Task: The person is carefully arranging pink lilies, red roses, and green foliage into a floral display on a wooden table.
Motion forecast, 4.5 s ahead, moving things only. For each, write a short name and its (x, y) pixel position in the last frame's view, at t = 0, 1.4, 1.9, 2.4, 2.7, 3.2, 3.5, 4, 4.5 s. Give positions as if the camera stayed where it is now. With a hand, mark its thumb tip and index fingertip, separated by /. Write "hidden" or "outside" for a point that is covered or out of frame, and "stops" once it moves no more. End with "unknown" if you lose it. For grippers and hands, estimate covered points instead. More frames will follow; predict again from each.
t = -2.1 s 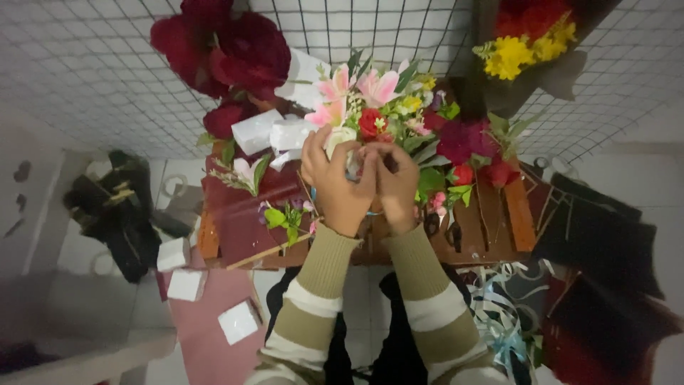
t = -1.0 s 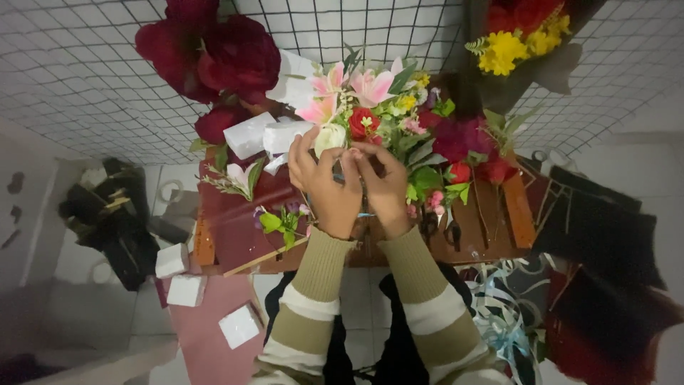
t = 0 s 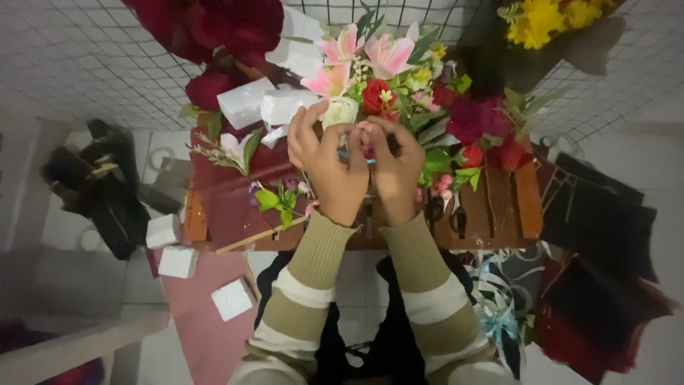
flower arrangement with pink lilies and roses: (376, 82) (376, 82) (376, 82) (376, 82) (376, 82) (376, 82) (376, 82) (370, 91) (372, 97)
left hand: (353, 127)/(353, 132) (345, 125)/(345, 131) (350, 129)/(348, 137) (361, 135)/(363, 127) (369, 138)/(362, 127) (361, 136)/(363, 136) (361, 135)/(362, 136) (362, 134)/(361, 139) (317, 125)/(294, 93)
right hand: (372, 123)/(368, 117) (384, 123)/(380, 118) (389, 120)/(385, 119) (383, 128)/(379, 126) (385, 128)/(380, 132) (372, 133)/(376, 132) (372, 133)/(370, 130) (385, 136)/(378, 136) (393, 136)/(387, 135)

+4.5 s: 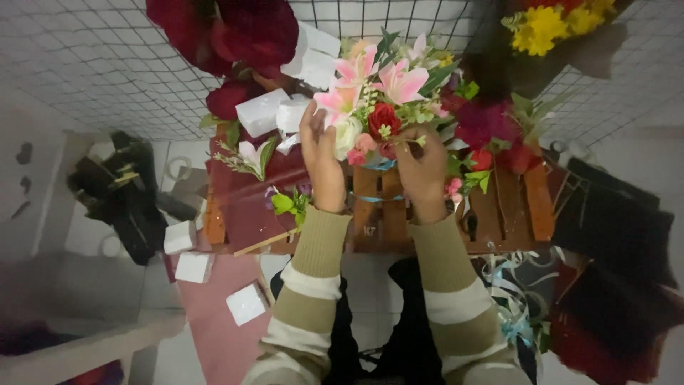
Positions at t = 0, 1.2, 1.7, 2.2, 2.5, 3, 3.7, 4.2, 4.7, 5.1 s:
flower arrangement with pink lilies and roses: (384, 104) (385, 108) (384, 107) (375, 106) (379, 112) (377, 109) (379, 114) (380, 122) (388, 131) (384, 128)
left hand: (331, 131)/(309, 102) (346, 136)/(341, 127) (340, 143)/(342, 130) (335, 139)/(337, 130) (332, 137)/(336, 133) (326, 133)/(330, 128) (325, 136)/(329, 125) (348, 149)/(347, 137) (356, 151)/(354, 139) (357, 155)/(354, 142)
right hand: (403, 140)/(398, 140) (408, 148)/(402, 143) (417, 136)/(413, 139) (395, 126)/(397, 134) (408, 133)/(405, 139) (395, 129)/(388, 134) (410, 143)/(397, 147) (416, 149)/(404, 150) (406, 149)/(388, 143) (401, 144)/(390, 136)

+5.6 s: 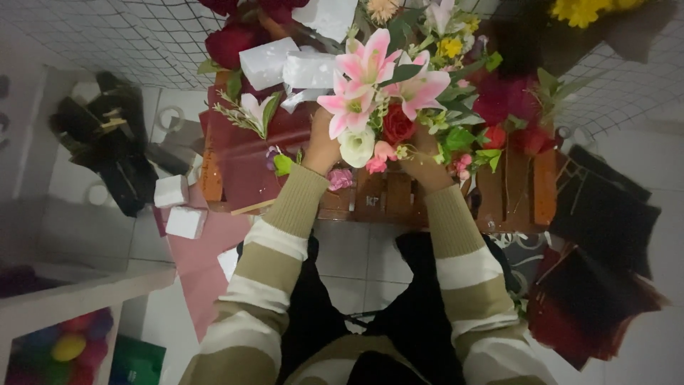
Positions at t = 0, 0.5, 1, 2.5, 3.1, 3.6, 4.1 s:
left hand: (367, 117)/(365, 102) (370, 119)/(366, 103) (369, 123)/(366, 107) (367, 124)/(362, 106) (383, 136)/(373, 102) (378, 134)/(369, 99) (370, 136)/(363, 101)
right hand: (413, 120)/(399, 112) (423, 116)/(394, 112) (417, 130)/(398, 129) (419, 138)/(409, 131) (416, 113)/(404, 101) (366, 147)/(376, 135) (372, 136)/(379, 108)

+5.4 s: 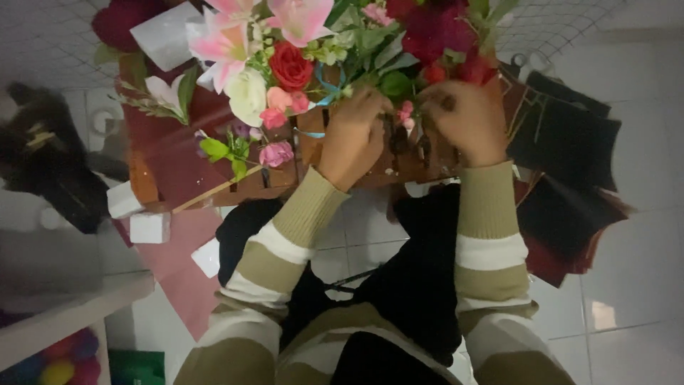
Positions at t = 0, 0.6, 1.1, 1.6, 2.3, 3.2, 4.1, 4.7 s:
sprig of small pink rosebuds: (406, 113) (401, 110) (388, 76) (386, 77) (387, 84) (523, 69) (425, 80) (390, 86)
left hand: (375, 107)/(387, 110) (382, 130)/(391, 125) (375, 112)/(382, 70) (381, 98)/(378, 70) (368, 98)/(373, 74) (381, 132)/(366, 150) (347, 94)/(365, 72) (340, 108)/(349, 98)
right hand: (431, 103)/(423, 93) (404, 112)/(405, 102) (402, 67)/(404, 54) (392, 77)/(388, 58) (402, 85)/(385, 67) (521, 56)/(530, 61) (439, 64)/(425, 47) (407, 69)/(390, 51)

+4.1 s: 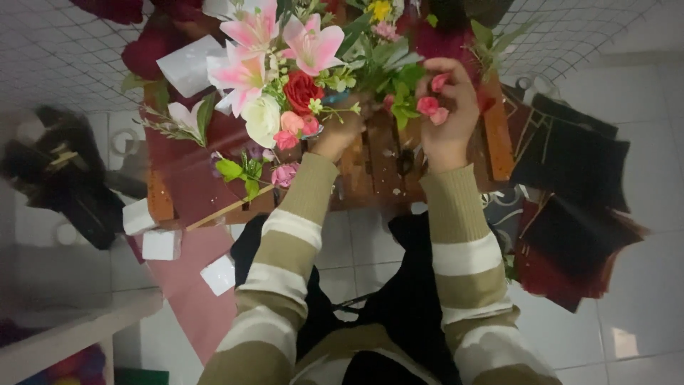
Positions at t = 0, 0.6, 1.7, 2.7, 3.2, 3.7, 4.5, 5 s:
sprig of small pink rosebuds: (430, 102) (396, 107) (388, 111) (382, 111) (381, 111) (378, 109) (380, 101) (383, 100)
left hand: (355, 114)/(373, 93) (349, 128)/(357, 118) (375, 108)/(377, 89) (372, 104)/(374, 102) (371, 102)/(371, 103) (368, 99)/(368, 99) (370, 90)/(374, 93) (372, 83)/(378, 90)
right hand: (443, 86)/(429, 71) (412, 92)/(396, 75) (395, 95)/(382, 89) (394, 87)/(384, 92) (384, 101)/(379, 87) (384, 99)/(376, 82) (384, 99)/(381, 80) (387, 98)/(388, 79)

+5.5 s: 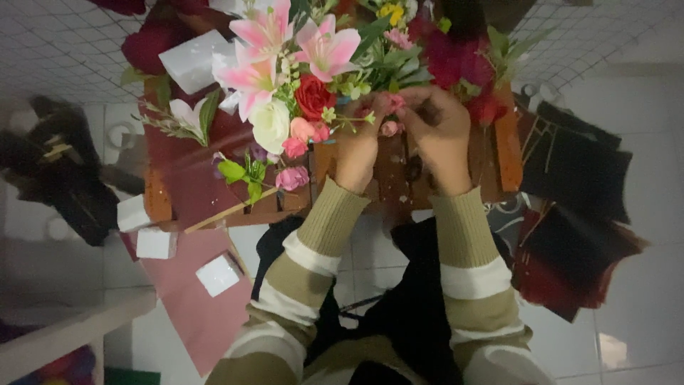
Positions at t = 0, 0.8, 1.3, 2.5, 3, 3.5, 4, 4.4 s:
left hand: (383, 97)/(384, 102) (393, 101)/(394, 101) (389, 99)/(390, 101) (396, 99)/(390, 93) (373, 113)/(370, 103) (382, 101)/(381, 94) (386, 95)/(386, 96) (389, 98)/(386, 95)
right hand: (398, 105)/(399, 89) (414, 87)/(407, 93) (408, 92)/(401, 94) (406, 93)/(404, 83) (399, 93)/(392, 75) (400, 94)/(397, 80) (414, 86)/(403, 94) (403, 88)/(400, 90)

